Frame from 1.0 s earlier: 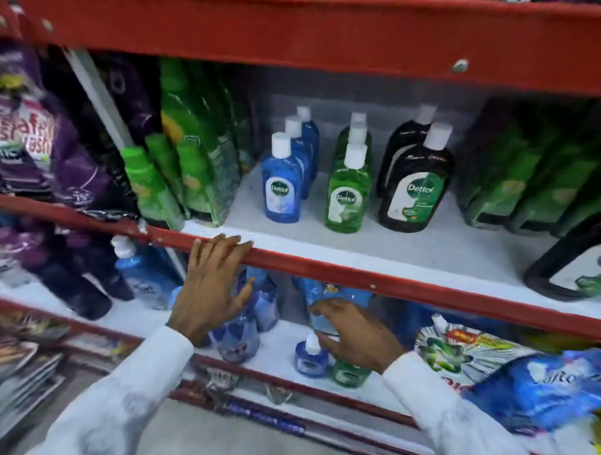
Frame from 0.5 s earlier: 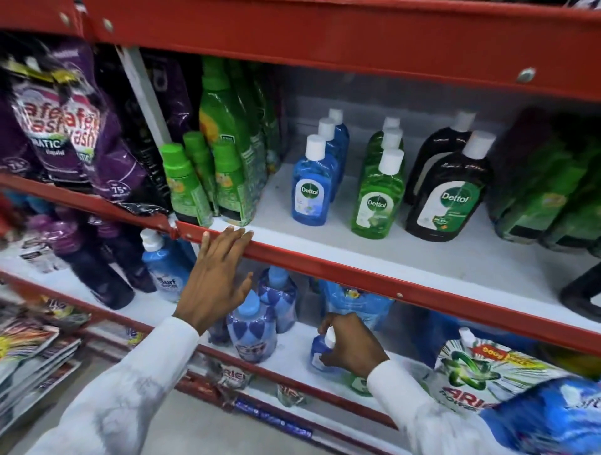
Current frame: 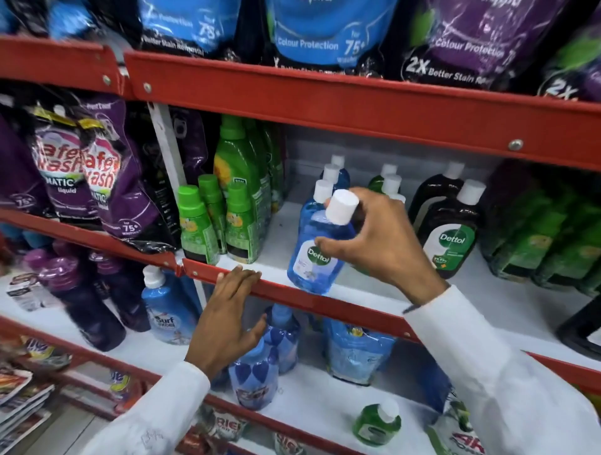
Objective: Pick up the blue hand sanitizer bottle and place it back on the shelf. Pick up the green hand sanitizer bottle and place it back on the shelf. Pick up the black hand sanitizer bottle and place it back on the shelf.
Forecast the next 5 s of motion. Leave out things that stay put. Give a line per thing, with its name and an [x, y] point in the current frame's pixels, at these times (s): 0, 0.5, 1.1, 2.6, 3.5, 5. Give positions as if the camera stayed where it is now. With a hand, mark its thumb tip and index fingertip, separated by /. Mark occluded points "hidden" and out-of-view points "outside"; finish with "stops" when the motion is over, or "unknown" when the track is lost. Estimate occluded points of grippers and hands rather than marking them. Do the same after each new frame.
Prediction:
small blue Dettol bottle: [320, 248] [305, 246] stops
small green Dettol bottle: [377, 424] [377, 424] [377, 424] [375, 262] stops
large black Dettol bottle: [584, 330] [584, 330] [584, 330] [584, 330] outside [458, 273]
left hand: [265, 315]/[258, 274] [267, 320]/[261, 274] [334, 337]/[339, 297] [338, 339]/[341, 297] [398, 351]/[399, 314] [436, 303]/[421, 279]
right hand: [318, 242]/[332, 217] [299, 242]/[312, 220] [394, 378]/[390, 359] [374, 255]/[384, 220] [573, 296]/outside [459, 309]/[474, 285]

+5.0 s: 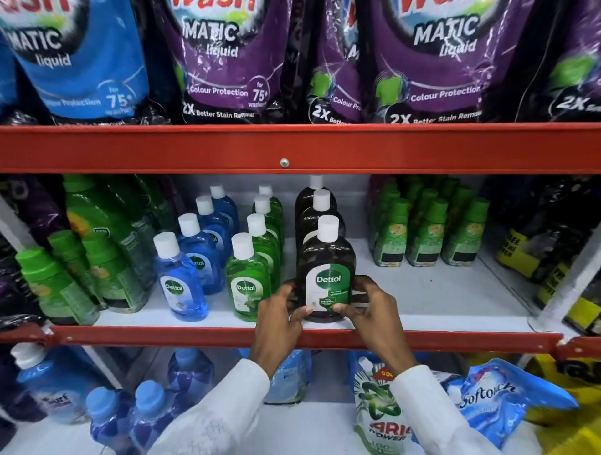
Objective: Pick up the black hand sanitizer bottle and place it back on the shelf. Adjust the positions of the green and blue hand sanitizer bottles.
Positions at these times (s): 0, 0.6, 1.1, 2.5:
small blue Dettol bottle: [179, 281] [179, 281] [179, 281] [195, 280]
small green Dettol bottle: [248, 281] [248, 281] [258, 281] [260, 281]
left hand: [312, 307]/[299, 287] [247, 314]/[243, 299] [249, 307]/[244, 290] [184, 306]/[172, 284]
right hand: [335, 307]/[345, 282] [328, 304]/[338, 295] [268, 302]/[269, 288] [203, 302]/[207, 286]

